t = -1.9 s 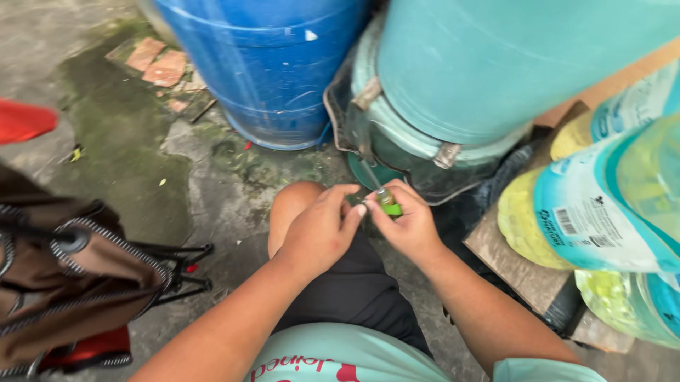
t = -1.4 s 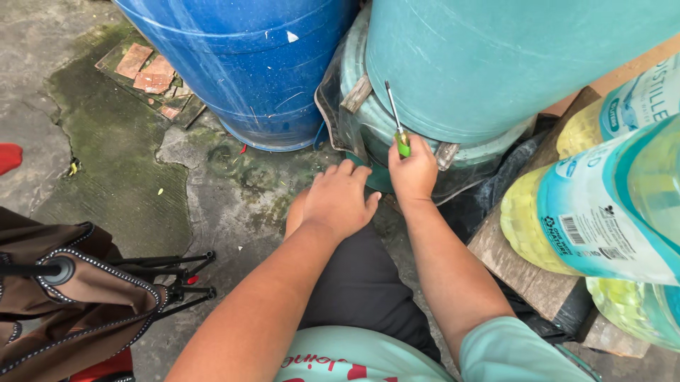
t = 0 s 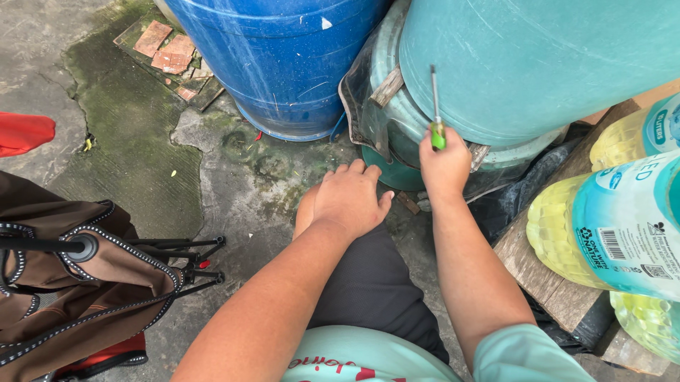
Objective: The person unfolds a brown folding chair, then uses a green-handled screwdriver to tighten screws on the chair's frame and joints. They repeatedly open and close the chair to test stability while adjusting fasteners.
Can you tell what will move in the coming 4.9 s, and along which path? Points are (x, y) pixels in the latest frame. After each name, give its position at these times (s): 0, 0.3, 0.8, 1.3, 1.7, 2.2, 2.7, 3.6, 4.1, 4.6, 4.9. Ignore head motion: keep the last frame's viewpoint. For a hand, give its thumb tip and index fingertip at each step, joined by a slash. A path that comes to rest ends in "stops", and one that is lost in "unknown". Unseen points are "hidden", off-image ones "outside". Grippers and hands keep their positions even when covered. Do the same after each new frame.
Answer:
green-handled screwdriver: (437, 121) (444, 159) (335, 160) (231, 259) (165, 182) (103, 247) (139, 176) (133, 151) (159, 84) (200, 230) (148, 167)
brown folding chair with red pouch: (80, 276) (80, 276) (80, 276) (80, 276) outside outside outside outside outside outside outside
left hand: (388, 196)/(373, 177) (388, 196)/(374, 173) (292, 249)/(275, 217) (26, 352)/outside (39, 277)/(13, 275) (105, 254)/(73, 248) (165, 270)/(100, 244) outside outside outside outside/(33, 330)
right hand: (428, 134)/(433, 130) (425, 166)/(430, 163) (340, 183)/(326, 179) (248, 277)/(240, 268) (156, 221)/(163, 214) (82, 287)/(74, 260) (108, 230)/(144, 203) (124, 195)/(138, 175) (142, 121)/(148, 104) (181, 264)/(171, 254) (146, 194)/(129, 188)

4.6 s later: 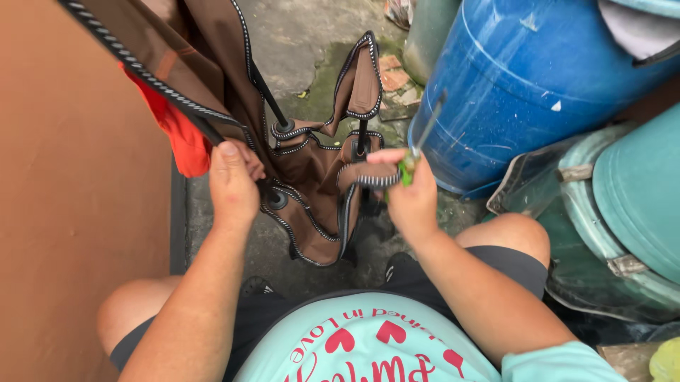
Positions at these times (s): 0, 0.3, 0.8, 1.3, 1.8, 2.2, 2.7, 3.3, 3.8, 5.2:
green-handled screwdriver: (412, 155) (407, 106) (410, 179) (398, 189) (393, 193) (397, 196) (397, 197) (397, 199) (397, 200) (400, 191)
brown folding chair with red pouch: (276, 154) (287, 149) (285, 137) (277, 132) (277, 132) (276, 133) (277, 132) (275, 136) (270, 139) (275, 136)
left hand: (227, 145)/(247, 158) (269, 136)/(280, 152) (329, 183)/(270, 153) (369, 138)/(382, 105) (373, 140)/(387, 108) (373, 143)/(391, 109) (373, 145)/(394, 110) (371, 148)/(392, 113) (372, 149)/(391, 114) (376, 147)/(394, 109)
right hand: (382, 168)/(383, 159) (391, 120)/(384, 112) (412, 184)/(396, 179) (399, 207)/(392, 195) (396, 210)/(388, 197) (399, 213)/(389, 200) (401, 212)/(389, 201) (403, 212)/(386, 205) (407, 211)/(385, 205) (402, 207)/(391, 194)

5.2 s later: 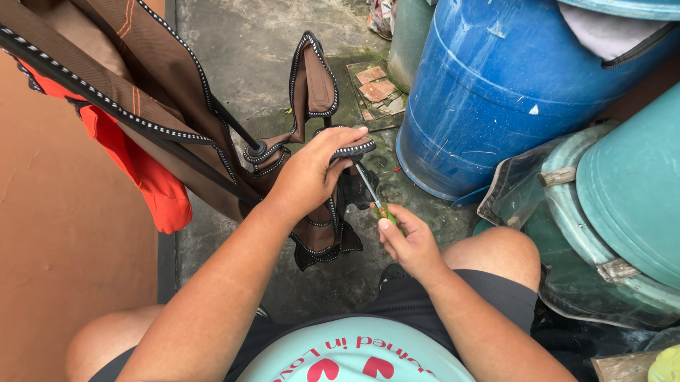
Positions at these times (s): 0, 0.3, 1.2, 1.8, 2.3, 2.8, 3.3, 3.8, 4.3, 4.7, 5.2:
green-handled screwdriver: (379, 206) (377, 214) (377, 210) (371, 211) stops
left hand: (349, 165)/(364, 128) (347, 165)/(361, 129) (354, 170)/(347, 122) (363, 191)/(363, 188) (363, 187)/(363, 186) (364, 186)/(361, 187) (360, 184)/(356, 183) (360, 179)/(356, 180) (360, 180)/(359, 181) (358, 181)/(360, 181) (354, 180)/(360, 178)
right hand: (382, 222)/(371, 209) (390, 216)/(367, 228) (387, 218)/(367, 224) (382, 223)/(364, 223) (374, 225)/(363, 218) (380, 224)/(366, 225) (381, 224)/(367, 224) (377, 231)/(368, 217) (380, 233)/(364, 226) (383, 232)/(363, 230) (373, 239)/(368, 223)

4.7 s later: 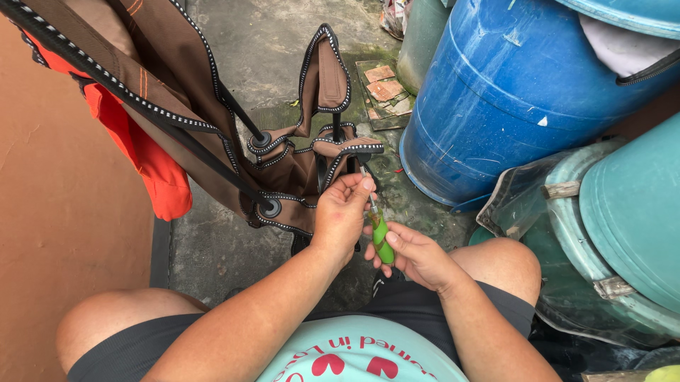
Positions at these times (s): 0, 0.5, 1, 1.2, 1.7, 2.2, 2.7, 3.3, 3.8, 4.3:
left hand: (370, 181)/(371, 181) (366, 180)/(372, 178) (366, 180)/(372, 180) (365, 180)/(372, 177) (366, 176)/(365, 171) (359, 170)/(366, 168) stops
right hand: (390, 235)/(369, 231) (378, 241)/(374, 224) (389, 233)/(365, 230) (383, 239)/(373, 228) (389, 233)/(371, 228) (384, 239)/(374, 225) (377, 243)/(377, 225) (389, 236)/(369, 230) (385, 240)/(374, 229) (385, 240)/(373, 227)

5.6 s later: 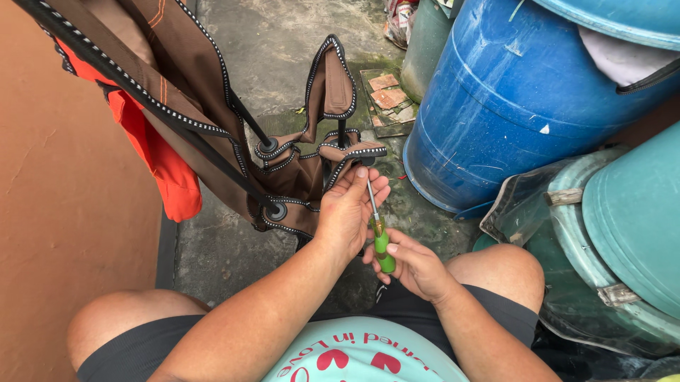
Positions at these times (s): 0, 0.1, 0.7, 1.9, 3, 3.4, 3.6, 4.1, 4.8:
green-handled screwdriver: (377, 223) (376, 221) (381, 218) (378, 219) (425, 255) (543, 281) (555, 287) (597, 279) (585, 261)
left hand: (361, 170)/(369, 170) (361, 170)/(370, 170) (364, 170)/(369, 169) (366, 174)/(372, 173) (377, 189)/(390, 193) (493, 269)/(494, 271) (515, 277)/(510, 281) (561, 265)/(555, 237) (526, 267)/(537, 262)
right hand: (387, 248)/(371, 236) (385, 250)/(373, 236) (382, 248)/(383, 227) (386, 248)/(373, 230) (429, 279)/(430, 264) (510, 280)/(513, 267) (524, 285)/(527, 276) (576, 269)/(580, 270) (573, 259)/(579, 260)

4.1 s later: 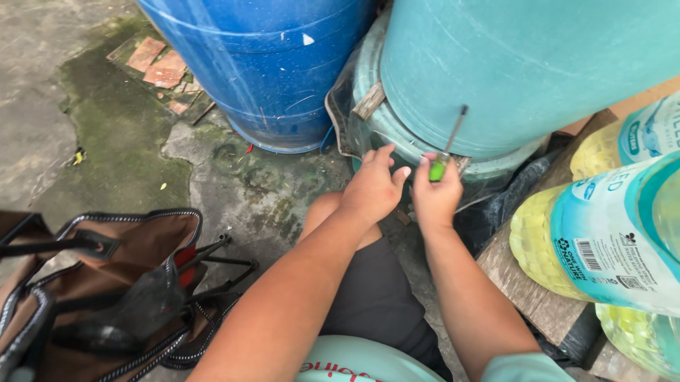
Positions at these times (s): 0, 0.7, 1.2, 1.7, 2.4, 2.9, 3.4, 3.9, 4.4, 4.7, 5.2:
green-handled screwdriver: (443, 157) (430, 142) (440, 148) (335, 182) (122, 219) (123, 180) (87, 64) (97, 248) (105, 157) (111, 90) (86, 137)
brown folding chair with red pouch: (85, 302) (85, 302) (85, 302) (85, 302) (66, 269) (83, 231) (60, 195) (35, 204) (80, 171) (77, 168) (60, 203)
left hand: (407, 171)/(391, 143) (388, 185)/(394, 171) (384, 187)/(395, 163) (309, 219)/(300, 182) outside outside outside outside outside outside outside
right hand: (424, 160)/(428, 157) (420, 147)/(426, 144) (426, 151)/(434, 145) (319, 202)/(317, 193) (76, 255)/(102, 220) (108, 205)/(111, 186) (82, 107)/(82, 69) (70, 274)/(35, 244) (29, 140)/(13, 125) (66, 107)/(77, 116) (39, 161)/(60, 168)

